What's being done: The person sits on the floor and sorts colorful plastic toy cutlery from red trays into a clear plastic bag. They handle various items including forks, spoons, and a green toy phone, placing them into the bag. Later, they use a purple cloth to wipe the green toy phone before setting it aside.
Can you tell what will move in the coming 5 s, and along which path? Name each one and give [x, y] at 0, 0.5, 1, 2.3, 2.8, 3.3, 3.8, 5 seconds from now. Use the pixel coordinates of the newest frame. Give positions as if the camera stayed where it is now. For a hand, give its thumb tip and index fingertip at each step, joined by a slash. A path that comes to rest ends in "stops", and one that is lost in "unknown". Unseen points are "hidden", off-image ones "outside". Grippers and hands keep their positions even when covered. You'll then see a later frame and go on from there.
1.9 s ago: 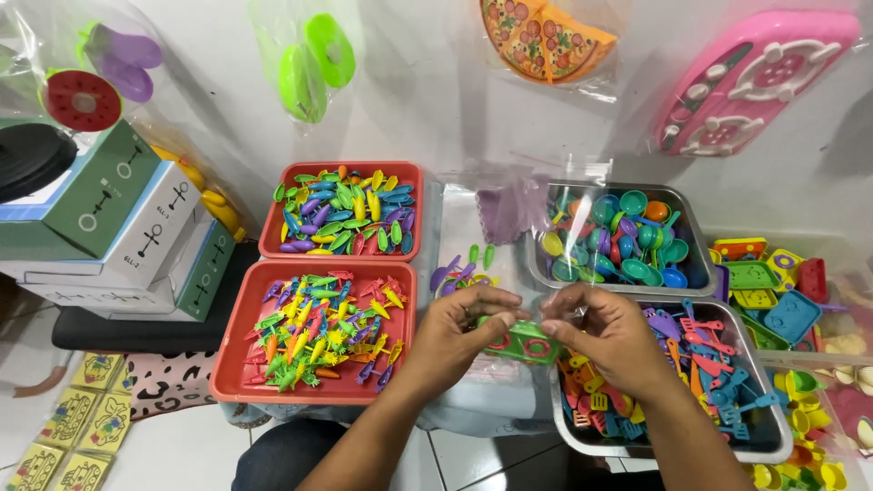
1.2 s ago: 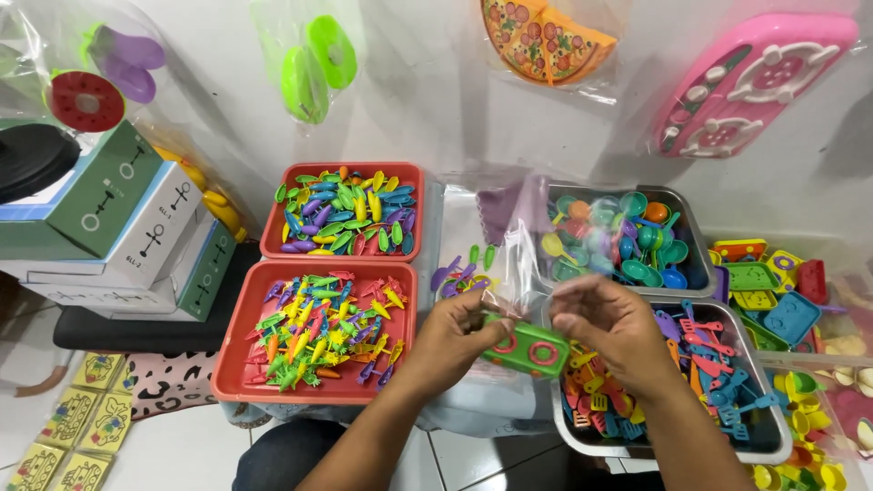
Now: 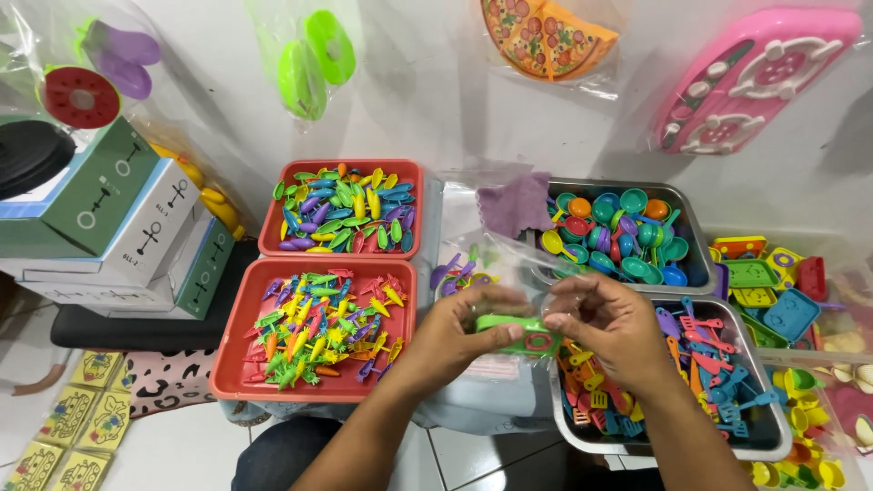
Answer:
green toy stove with red burners: [521, 336] [512, 337] [518, 343] [488, 390] [458, 359] [440, 360] [452, 355] [481, 408]
clear plastic bag: [525, 293] [524, 301] [524, 303] [491, 334] [461, 293] [440, 291] [473, 280] [502, 340]
purple toy utensils: [450, 273] [450, 273] [450, 273] hidden hidden hidden [594, 253] [581, 268]
left hand: [519, 337]/[516, 301] [515, 325]/[521, 303] [509, 321]/[520, 310] [477, 303]/[476, 277] [457, 269]/[455, 250] [448, 265]/[455, 248] [459, 293]/[471, 255] [522, 333]/[526, 309]
right hand: [547, 326]/[551, 291] [543, 332]/[548, 298] [550, 319]/[553, 266] [516, 356]/[506, 351] [504, 285]/[503, 263] [484, 271]/[478, 252] [638, 234]/[627, 235] [613, 284]/[619, 268]

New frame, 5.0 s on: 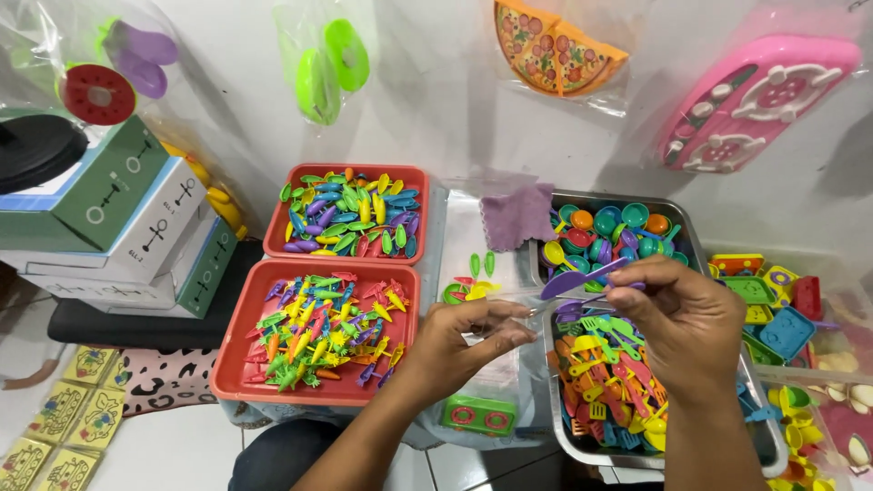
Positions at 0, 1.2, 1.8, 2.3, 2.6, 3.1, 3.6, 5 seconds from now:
green toy stove with red burners: [479, 415] [486, 417] [491, 417] [491, 412] [490, 406] [489, 406] [495, 403] [516, 384]
clear plastic bag: [502, 348] [506, 362] [510, 362] [508, 348] [518, 336] [518, 340] [522, 329] [546, 304]
purple toy utensils: [584, 280] [531, 322] [529, 332] [517, 330] [520, 322] [520, 319] [519, 316] [520, 335]
left hand: [522, 342]/[527, 318] [532, 354]/[533, 343] [527, 341]/[533, 329] [528, 364]/[533, 301] [531, 359]/[543, 343] [528, 353]/[532, 336] [531, 352]/[537, 345] [529, 370]/[535, 368]
right hand: [614, 297]/[620, 281] [559, 329]/[560, 312] [535, 330]/[541, 309] [546, 332]/[549, 315] [554, 322]/[579, 258] [543, 316]/[539, 305] stops

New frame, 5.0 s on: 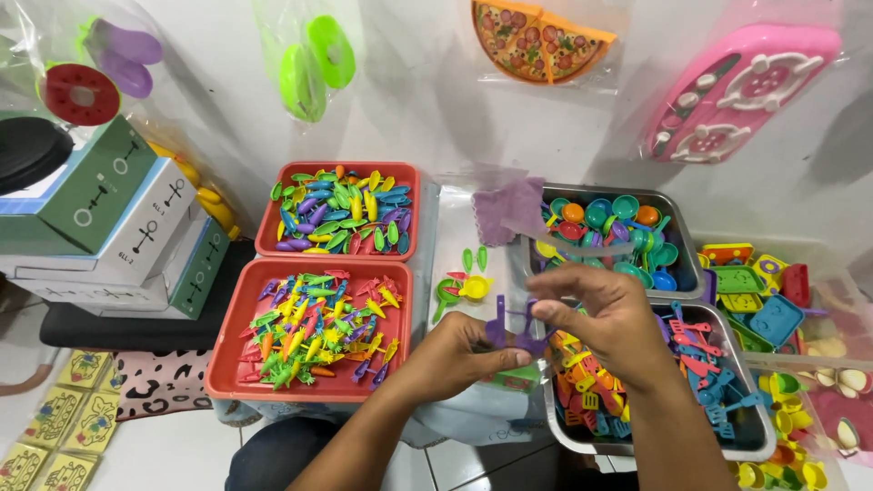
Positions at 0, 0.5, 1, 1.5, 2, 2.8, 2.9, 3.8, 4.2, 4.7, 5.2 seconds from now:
green toy stove with red burners: [510, 378] [518, 376] [512, 367] [516, 363] [520, 368] [517, 362] [515, 360] [513, 353] [515, 352] [510, 345] [509, 344]
clear plastic bag: [539, 297] [544, 280] [549, 275] [554, 269] [562, 261] [562, 262] [562, 262] [551, 275] [548, 279] [549, 274] [536, 285]
purple toy utensils: [513, 329] [516, 330] [513, 322] [522, 310] [521, 315] [523, 323] [519, 320] [512, 320] [512, 319] [501, 313] [505, 315]
left hand: [523, 363]/[529, 361] [517, 370]/[524, 360] [516, 360]/[523, 347] [516, 389]/[525, 355] [519, 394]/[536, 349] [518, 385]/[534, 340] [513, 381]/[527, 336] [511, 371]/[523, 334] [507, 364]/[520, 328] [510, 360]/[523, 308] [511, 360]/[522, 304]
right hand: [537, 313]/[533, 292] [542, 308]/[536, 283] [536, 307]/[531, 286] [537, 304]/[535, 287] [555, 297]/[545, 279] [567, 292]/[561, 273] [561, 299]/[556, 283] [548, 319]/[547, 300] [544, 320]/[539, 303] [530, 315]/[525, 302] [530, 314]/[521, 310]

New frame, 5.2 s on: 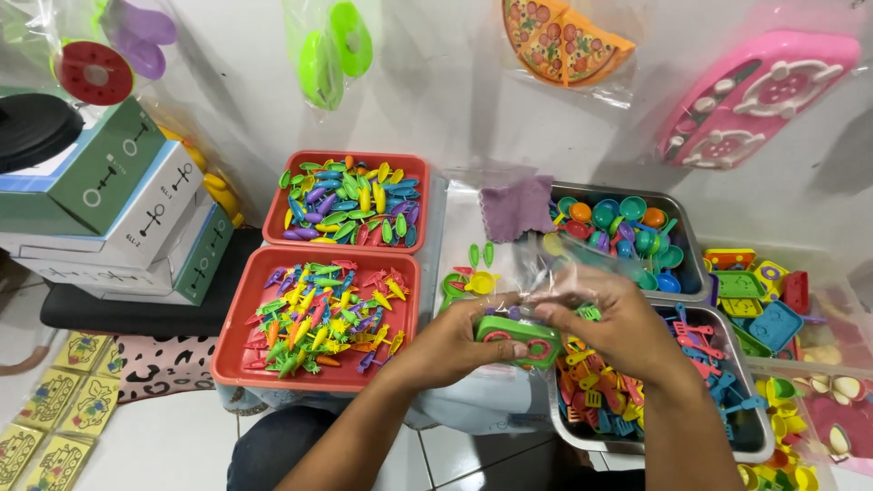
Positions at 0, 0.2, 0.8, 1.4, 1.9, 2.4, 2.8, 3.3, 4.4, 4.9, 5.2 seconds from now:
green toy stove with red burners: [518, 341] [518, 340] [516, 339] [521, 342] [516, 339] [517, 343] [524, 364] [476, 339] [467, 335] [469, 339] [486, 347]
clear plastic bag: [548, 284] [548, 274] [540, 276] [534, 296] [531, 275] [525, 291] [515, 320] [483, 290] [472, 287] [476, 288] [493, 314]
purple toy utensils: [516, 312] [518, 311] [518, 305] [515, 310] [512, 313] [509, 316] [501, 341] [481, 330] hidden hidden hidden
small red toy pieces: [461, 277] [461, 277] [461, 277] [461, 277] [461, 277] [461, 277] hidden hidden hidden [568, 221] [517, 280]
left hand: [520, 357]/[532, 302] [520, 357]/[530, 298] [521, 351]/[531, 297] [524, 353]/[536, 300] [520, 349]/[532, 287] [519, 360]/[531, 292] [504, 318]/[500, 271] [474, 272]/[484, 256] [472, 268]/[477, 255] [464, 259]/[470, 253] [494, 291]/[503, 279]
right hand: [541, 312]/[532, 308] [551, 307]/[547, 309] [552, 306]/[544, 295] [549, 318]/[543, 303] [559, 305]/[557, 286] [549, 305]/[546, 287] [542, 329]/[532, 327] [568, 244]/[530, 241] [475, 272]/[478, 246] [568, 244]/[587, 229] [520, 315]/[523, 301]

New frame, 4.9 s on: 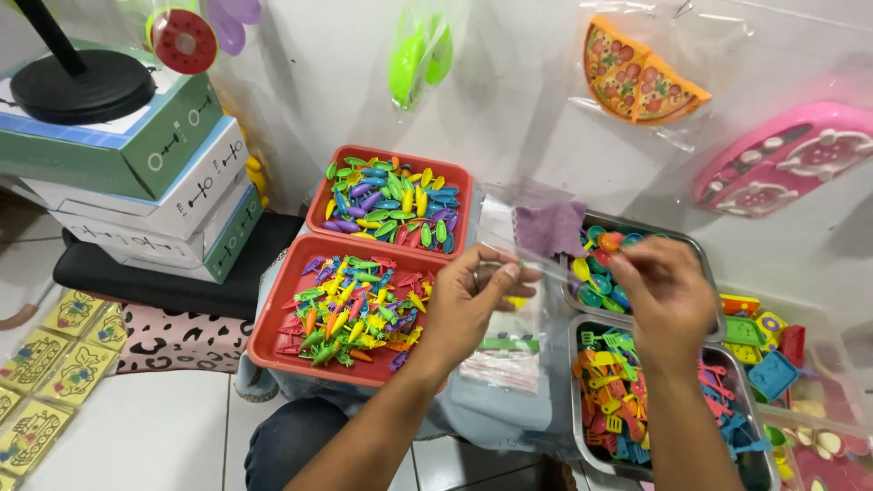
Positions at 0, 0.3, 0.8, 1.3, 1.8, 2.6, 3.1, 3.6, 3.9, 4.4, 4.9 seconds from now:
green toy stove with red burners: [509, 345] [527, 355] [539, 352] [545, 362] [545, 375] [545, 376] [544, 377] [535, 368] [541, 367] [545, 365] [550, 364]
clear plastic bag: [521, 297] [536, 324] [551, 327] [568, 320] [576, 329] [578, 353] [575, 335] [568, 316] [581, 302] [584, 300] [597, 285]
small red toy pieces: [611, 245] [570, 293] [573, 311] [630, 345] [677, 325] [612, 344] [589, 312] [570, 308] [568, 314] [581, 310] [570, 326]
left hand: [515, 268]/[518, 263] [541, 302]/[549, 292] [561, 328]/[557, 313] [566, 334]/[570, 320] [573, 342]/[569, 319] [588, 367]/[599, 330] [570, 333]/[574, 320] [565, 352]/[571, 341] [568, 352]/[566, 346] [560, 357]/[564, 344] [561, 355]/[564, 343]
right hand: [608, 268]/[629, 256] [563, 329]/[571, 315] [577, 334]/[584, 320] [634, 339]/[634, 340] [673, 342]/[699, 330] [628, 355]/[629, 344] [623, 370]/[669, 243] [609, 313]/[609, 302] [592, 329]/[590, 286] [605, 314]/[604, 301] [586, 323]/[581, 306]

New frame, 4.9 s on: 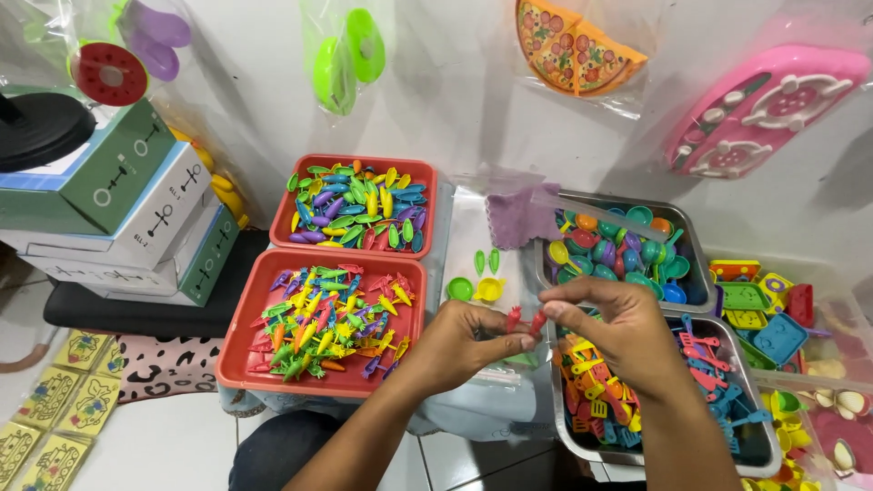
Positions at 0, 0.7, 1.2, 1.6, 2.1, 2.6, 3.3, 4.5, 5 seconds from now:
green toy stove with red burners: [518, 359] [523, 361] [523, 352] [525, 351] [524, 349] [529, 353] [529, 344] [488, 353] [475, 330]
clear plastic bag: [559, 273] [569, 267] [572, 260] [578, 253] [579, 253] [584, 254] [584, 246] [494, 269] [484, 268]
purple toy utensils: hidden hidden hidden hidden hidden hidden [511, 309] [472, 335] [472, 315]
small red toy pieces: [525, 321] [528, 316] [523, 313] [525, 312] [528, 329] [526, 339] [524, 340] [481, 356] [470, 338]
left hand: [528, 349]/[532, 336] [528, 348]/[534, 336] [528, 351]/[528, 339] [518, 366]/[524, 339] [522, 368]/[532, 330] [529, 372]/[536, 333] [524, 366]/[532, 331] [483, 279]/[499, 259] [483, 277]/[496, 261]
right hand: [552, 313]/[545, 296] [547, 311]/[541, 296] [548, 315]/[542, 297] [544, 317]/[540, 300] [547, 327]/[541, 310] [540, 328]/[539, 306] [551, 317]/[549, 281] [510, 311]/[496, 299] [509, 249]/[516, 239]

